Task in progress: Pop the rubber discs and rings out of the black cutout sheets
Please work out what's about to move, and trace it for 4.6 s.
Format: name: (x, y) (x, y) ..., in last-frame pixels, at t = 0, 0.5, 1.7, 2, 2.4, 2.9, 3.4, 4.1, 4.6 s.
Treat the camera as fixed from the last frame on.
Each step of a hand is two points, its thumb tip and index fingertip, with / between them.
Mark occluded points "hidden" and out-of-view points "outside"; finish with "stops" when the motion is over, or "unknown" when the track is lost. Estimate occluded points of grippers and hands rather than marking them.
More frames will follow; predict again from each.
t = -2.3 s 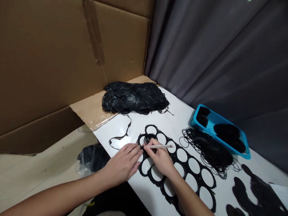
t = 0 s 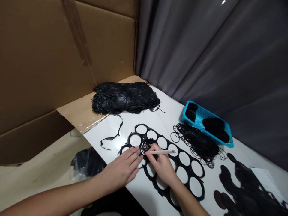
white pen-shaped tool: (161, 152) (215, 128) (231, 178) (222, 181) (223, 180) (231, 164) (258, 173) (206, 166) (205, 160)
black rubber cutout sheet with round holes: (163, 162) (162, 163) (163, 157) (156, 155) (156, 154) (156, 154) (159, 156) (156, 156) (156, 156)
bunch of thin black rubber rings: (147, 145) (186, 128) hidden hidden hidden hidden hidden hidden hidden
small bunch of thin black rubber rings: hidden hidden hidden hidden hidden hidden (232, 166) (193, 158) (188, 154)
left hand: (138, 168)/(143, 158) (137, 164)/(144, 156) (174, 171)/(182, 164) (190, 190)/(197, 175) (188, 189)/(195, 175) (188, 190)/(195, 175) (191, 195)/(201, 182) (177, 177)/(180, 164) (176, 177)/(182, 165)
right hand: (148, 151)/(151, 157) (197, 124)/(200, 128) (209, 166)/(207, 169) (205, 168)/(204, 173) (206, 168)/(205, 173) (229, 162)/(223, 161) (239, 158)/(238, 165) (191, 158)/(191, 164) (208, 159)/(203, 156)

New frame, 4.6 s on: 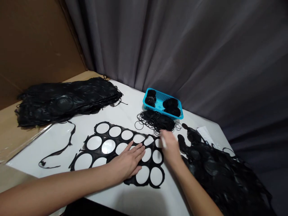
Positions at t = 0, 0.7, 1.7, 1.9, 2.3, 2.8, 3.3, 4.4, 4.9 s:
white pen-shaped tool: (163, 140) (153, 137) (173, 121) (155, 123) (137, 137) (136, 138) (149, 119) (122, 136) (121, 139)
small bunch of thin black rubber rings: (147, 141) (141, 139) (162, 122) (138, 127) (126, 136) (127, 136) (146, 116) (112, 135) (112, 135)
left hand: (142, 166)/(146, 153) (133, 158)/(135, 145) (133, 161)/(136, 147) (129, 160)/(129, 144) (124, 161)/(123, 145) (124, 161)/(123, 145) (124, 160)/(123, 145) (112, 157)/(112, 142) (112, 157)/(112, 142)
right hand: (165, 139)/(161, 138) (140, 139)/(141, 141) (162, 119)/(163, 122) (142, 124)/(145, 128) (127, 139)/(126, 141) (127, 139)/(127, 143) (146, 119)/(145, 120) (112, 138)/(113, 142) (113, 140)/(113, 144)

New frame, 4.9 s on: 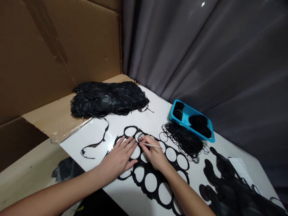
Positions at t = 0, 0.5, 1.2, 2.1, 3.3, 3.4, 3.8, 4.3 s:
white pen-shaped tool: (150, 145) (178, 125) (141, 132) (187, 124) (204, 194) (201, 197) (250, 188) (209, 175)
black rubber cutout sheet with round holes: (149, 166) (150, 166) (145, 165) (144, 164) (146, 157) stops
small bunch of thin black rubber rings: (141, 139) (168, 122) (132, 131) (167, 125) (191, 178) (190, 177) (234, 175) (189, 170)
left hand: (138, 160)/(139, 145) (137, 159)/(138, 145) (127, 152)/(128, 139) (124, 141)/(126, 136) (173, 201)/(180, 184) (171, 201)/(180, 184) (170, 203)/(179, 184) (155, 188)/(166, 175)
right hand: (142, 143)/(142, 148) (165, 121)/(167, 123) (130, 134)/(133, 137) (171, 119)/(174, 122) (187, 183)/(187, 190) (186, 185)/(184, 190) (229, 172)/(233, 180) (192, 171)/(192, 175)

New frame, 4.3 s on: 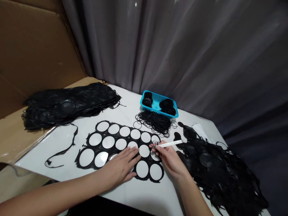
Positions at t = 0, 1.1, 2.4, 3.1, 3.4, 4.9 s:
white pen-shaped tool: (168, 144) (159, 154) (157, 145) (149, 155) (148, 163) (136, 153)
small bunch of thin black rubber rings: (155, 146) (155, 142) (145, 146) (142, 150) (143, 146) (128, 148)
left hand: (134, 173)/(141, 158) (132, 174)/(141, 159) (129, 172)/(136, 158) (128, 176)/(136, 161) (127, 176)/(136, 161) (117, 172)/(123, 159)
right hand: (156, 146)/(158, 149) (157, 149)/(152, 148) (145, 148)/(149, 150) (139, 155)/(139, 160) (147, 151)/(143, 154) (126, 153)/(127, 158)

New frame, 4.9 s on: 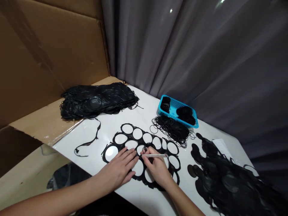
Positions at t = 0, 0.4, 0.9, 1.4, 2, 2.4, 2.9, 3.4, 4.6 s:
white pen-shaped tool: (154, 155) (152, 161) (161, 132) (170, 132) (155, 132) (143, 148) (136, 160) (145, 130) (130, 141)
small bunch of thin black rubber rings: (146, 149) (149, 143) (147, 139) (156, 140) (143, 135) (136, 143) (132, 145) (135, 137) (124, 139)
left hand: (134, 170)/(140, 159) (133, 169)/(139, 159) (134, 169)/(139, 161) (141, 167)/(151, 154) (126, 164)/(131, 154) (123, 168)/(129, 156) (123, 167)/(129, 156) (124, 169)/(129, 156) (120, 166)/(122, 154)
right hand: (144, 154)/(145, 159) (153, 148)/(149, 149) (149, 137)/(153, 138) (164, 136)/(166, 135) (141, 135)/(145, 137) (131, 150)/(132, 154) (137, 149)/(134, 151) (136, 137)/(139, 137) (120, 144)/(122, 148)

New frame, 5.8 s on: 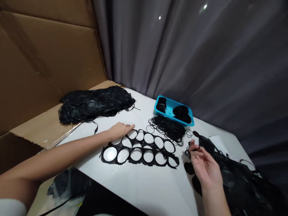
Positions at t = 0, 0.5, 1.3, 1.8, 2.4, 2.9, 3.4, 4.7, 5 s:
white pen-shaped tool: (188, 143) (202, 167) (209, 172) (188, 170) (187, 170) (193, 163) (188, 154) (202, 147) (192, 147)
black rubber cutout sheet with round holes: (140, 148) (141, 141) (140, 140) (140, 140) (140, 140) (140, 140) (140, 141) (139, 142) (140, 144)
small bunch of thin black rubber rings: (189, 152) (185, 158) (187, 165) (180, 158) (179, 158) (189, 151) (171, 155) (198, 140) (170, 147)
left hand: (131, 129)/(130, 130) (147, 158)/(151, 156) (164, 180)/(169, 171) (165, 184)/(170, 171) (165, 184)/(169, 172) (164, 184)/(168, 172) (157, 182)/(163, 173) (153, 179)/(157, 165) (151, 187)/(159, 175)
right hand: (199, 148)/(199, 141) (187, 157)/(190, 157) (192, 161)/(196, 163) (174, 163)/(174, 168) (174, 163)/(172, 166) (189, 156)/(184, 154) (174, 152)/(178, 156) (197, 142)/(196, 147) (175, 145)/(177, 147)

